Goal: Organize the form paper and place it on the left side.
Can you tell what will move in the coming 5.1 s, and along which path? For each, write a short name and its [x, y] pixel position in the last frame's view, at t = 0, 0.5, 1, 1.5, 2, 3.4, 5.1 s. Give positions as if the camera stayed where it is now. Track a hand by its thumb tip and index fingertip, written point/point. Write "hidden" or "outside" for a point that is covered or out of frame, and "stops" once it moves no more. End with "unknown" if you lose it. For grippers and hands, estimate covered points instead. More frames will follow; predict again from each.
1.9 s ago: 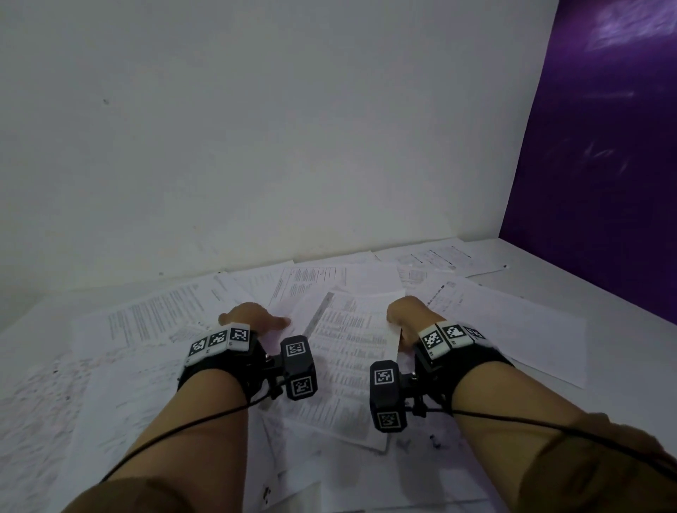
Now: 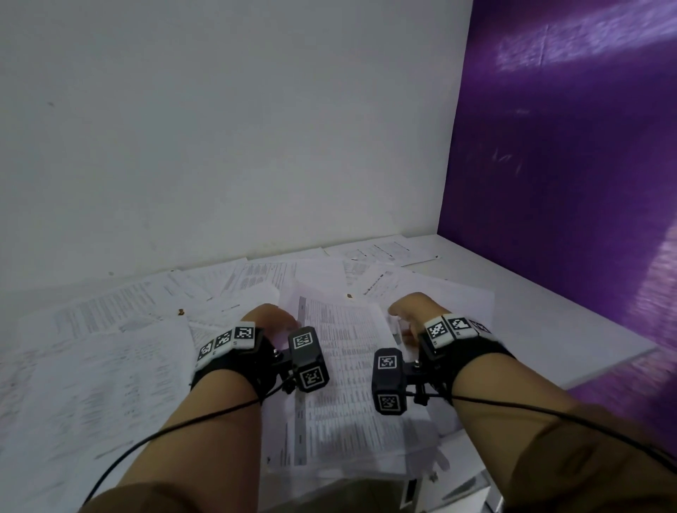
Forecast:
stack of form papers with printed tables: [341, 376] [342, 377] [347, 340] [314, 212] [285, 158] [242, 259] outside
right hand: [393, 313]/[398, 310] [376, 335]/[393, 333] [366, 292]/[376, 290] [363, 173]/[359, 163] [336, 141]/[333, 140] [276, 242]/[280, 237] outside

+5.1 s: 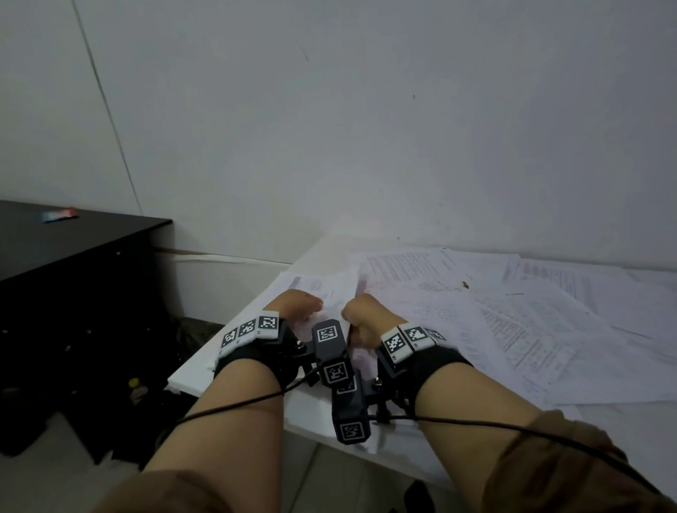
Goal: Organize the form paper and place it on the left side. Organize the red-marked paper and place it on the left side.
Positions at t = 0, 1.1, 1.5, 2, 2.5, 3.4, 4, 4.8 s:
stack of form papers with printed tables: [320, 298] [294, 319] stops
stack of red-marked papers: [467, 313] [467, 313] [467, 313] [467, 313] [467, 313] [467, 313] [408, 336] [553, 331]
left hand: [318, 307]/[324, 308] [401, 298]/[398, 306] [400, 297]/[398, 298] [397, 303]/[394, 315] [391, 297]/[391, 298] [455, 304]/[464, 304] [430, 319]/[407, 303] [500, 269]/[496, 294]
right hand: [342, 315]/[332, 321] [468, 326]/[482, 326] [496, 312]/[501, 303] [472, 324]/[514, 306] [481, 312]/[498, 312] [612, 328]/[609, 330] [586, 323]/[593, 327] [549, 294]/[546, 310]

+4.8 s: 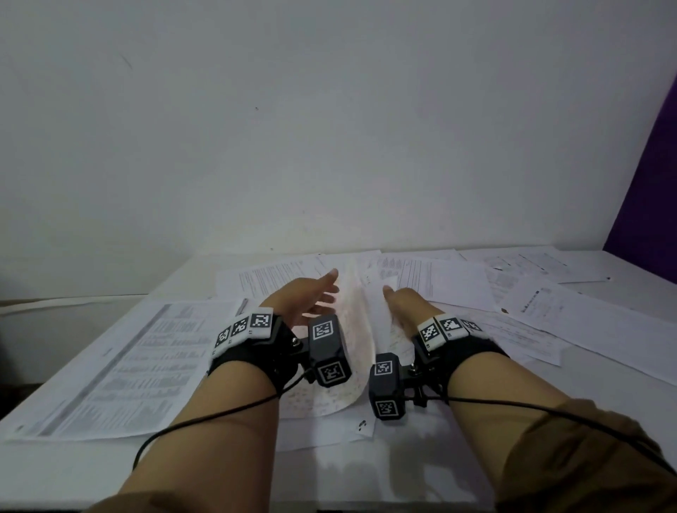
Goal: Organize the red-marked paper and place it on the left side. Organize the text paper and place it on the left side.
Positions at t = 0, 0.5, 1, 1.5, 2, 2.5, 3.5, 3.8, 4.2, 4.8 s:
stack of red-marked papers: [344, 333] [322, 348] [323, 336] [343, 220] [358, 249] [355, 257] [197, 337] [137, 372] stops
left hand: [337, 272]/[341, 296] [248, 326]/[240, 325] [276, 334]/[273, 325] [299, 234]/[291, 216] [316, 234]/[301, 221] [310, 278]/[305, 263] [158, 338]/[159, 341] [205, 310]/[218, 307] [279, 310]/[279, 294] [289, 298]/[280, 300]
right hand: [387, 287]/[391, 300] [373, 318]/[382, 318] [364, 320]/[380, 316] [400, 207]/[407, 206] [403, 219]/[400, 214] [396, 266]/[396, 251] [206, 328]/[205, 333] [285, 302]/[291, 308] [329, 299]/[331, 305] [337, 298]/[342, 304]

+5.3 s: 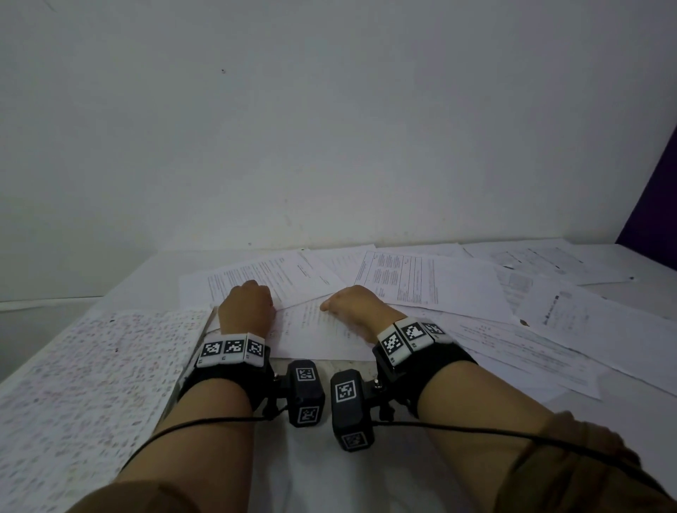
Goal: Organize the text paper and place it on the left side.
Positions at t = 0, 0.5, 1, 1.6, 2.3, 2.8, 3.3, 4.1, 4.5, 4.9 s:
stack of text papers: [264, 279] [311, 277] [439, 274] [471, 272] [588, 298] [580, 327] [578, 334] [587, 335] [598, 337] [594, 308]
left hand: [264, 302]/[263, 303] [318, 306]/[310, 321] [379, 311]/[379, 296] [441, 306]/[440, 301] [482, 294]/[478, 295] [434, 284]/[429, 297] [441, 297]/[411, 303] [464, 298]/[433, 290] [482, 306]/[459, 310] [461, 289]/[457, 274]
right hand: [322, 306]/[331, 305] [335, 287]/[329, 287] [418, 291]/[413, 286] [517, 323]/[529, 314] [610, 274]/[605, 254] [518, 297]/[512, 299] [577, 325]/[578, 324] [603, 328]/[604, 327] [582, 325]/[570, 302] [562, 287]/[565, 303]

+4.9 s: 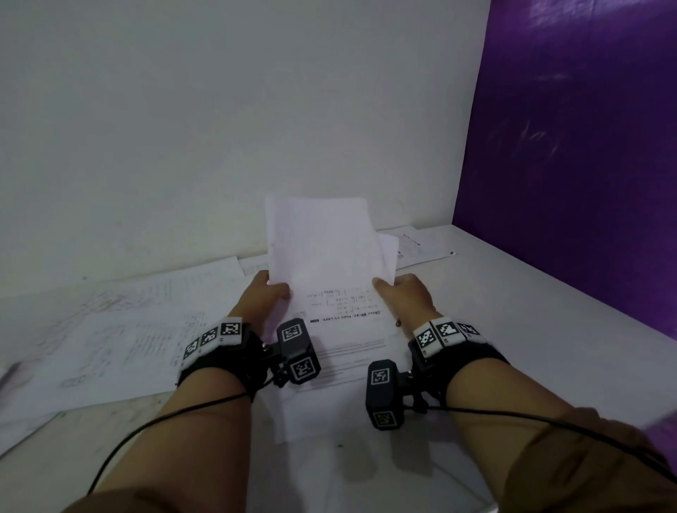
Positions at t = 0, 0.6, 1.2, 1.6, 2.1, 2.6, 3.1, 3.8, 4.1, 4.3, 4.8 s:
stack of text papers: [333, 301] [301, 325] [338, 317] [340, 287] [287, 202] [266, 220] [265, 245] [131, 264] [108, 281] [129, 262] [137, 236]
left hand: [289, 294]/[288, 280] [250, 322]/[238, 323] [309, 314]/[304, 316] [300, 302]/[292, 276] [246, 233]/[229, 214] [236, 199]/[186, 180] [232, 226]/[197, 212] [54, 281]/outside [129, 226]/[125, 185] [92, 213]/[103, 212] [51, 217]/[45, 217]
right hand: [369, 277]/[382, 290] [349, 301]/[350, 305] [391, 301]/[393, 301] [381, 284]/[385, 291] [340, 204]/[339, 206] [317, 180]/[342, 175] [302, 207]/[322, 210] [205, 261]/[205, 256] [162, 222]/[154, 228] [165, 210]/[172, 168] [189, 218]/[196, 215]

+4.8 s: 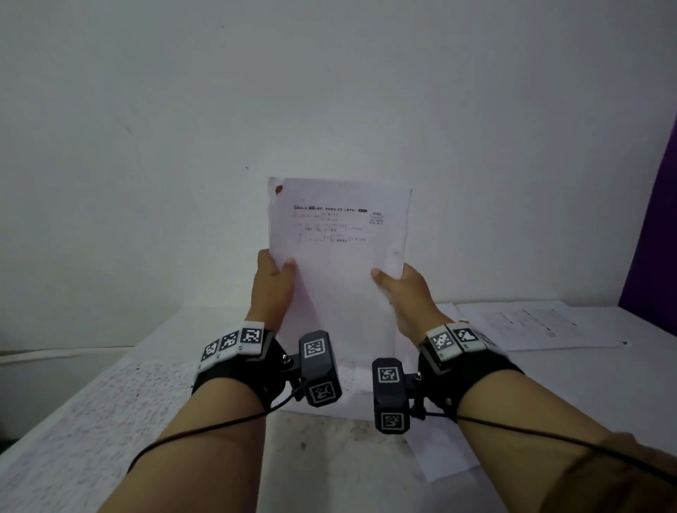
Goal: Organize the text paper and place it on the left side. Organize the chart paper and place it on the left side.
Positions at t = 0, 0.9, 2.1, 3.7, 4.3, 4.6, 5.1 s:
stack of text papers: [338, 280] [228, 319] [98, 441] stops
white chart sheets with handwritten heading: [275, 367] [275, 367] [275, 367] [321, 374] [307, 338] [307, 297] [364, 294]
left hand: [290, 260]/[284, 259] [178, 300]/[176, 281] [220, 373]/[232, 366] [271, 383]/[246, 382] [243, 349]/[240, 345] [257, 338]/[257, 333] [308, 332]/[296, 328]
right hand: [373, 271]/[375, 268] [267, 318]/[259, 311] [282, 369]/[285, 373] [377, 365]/[383, 366] [381, 352]/[390, 353] [354, 320]/[355, 341] [392, 325]/[384, 304]

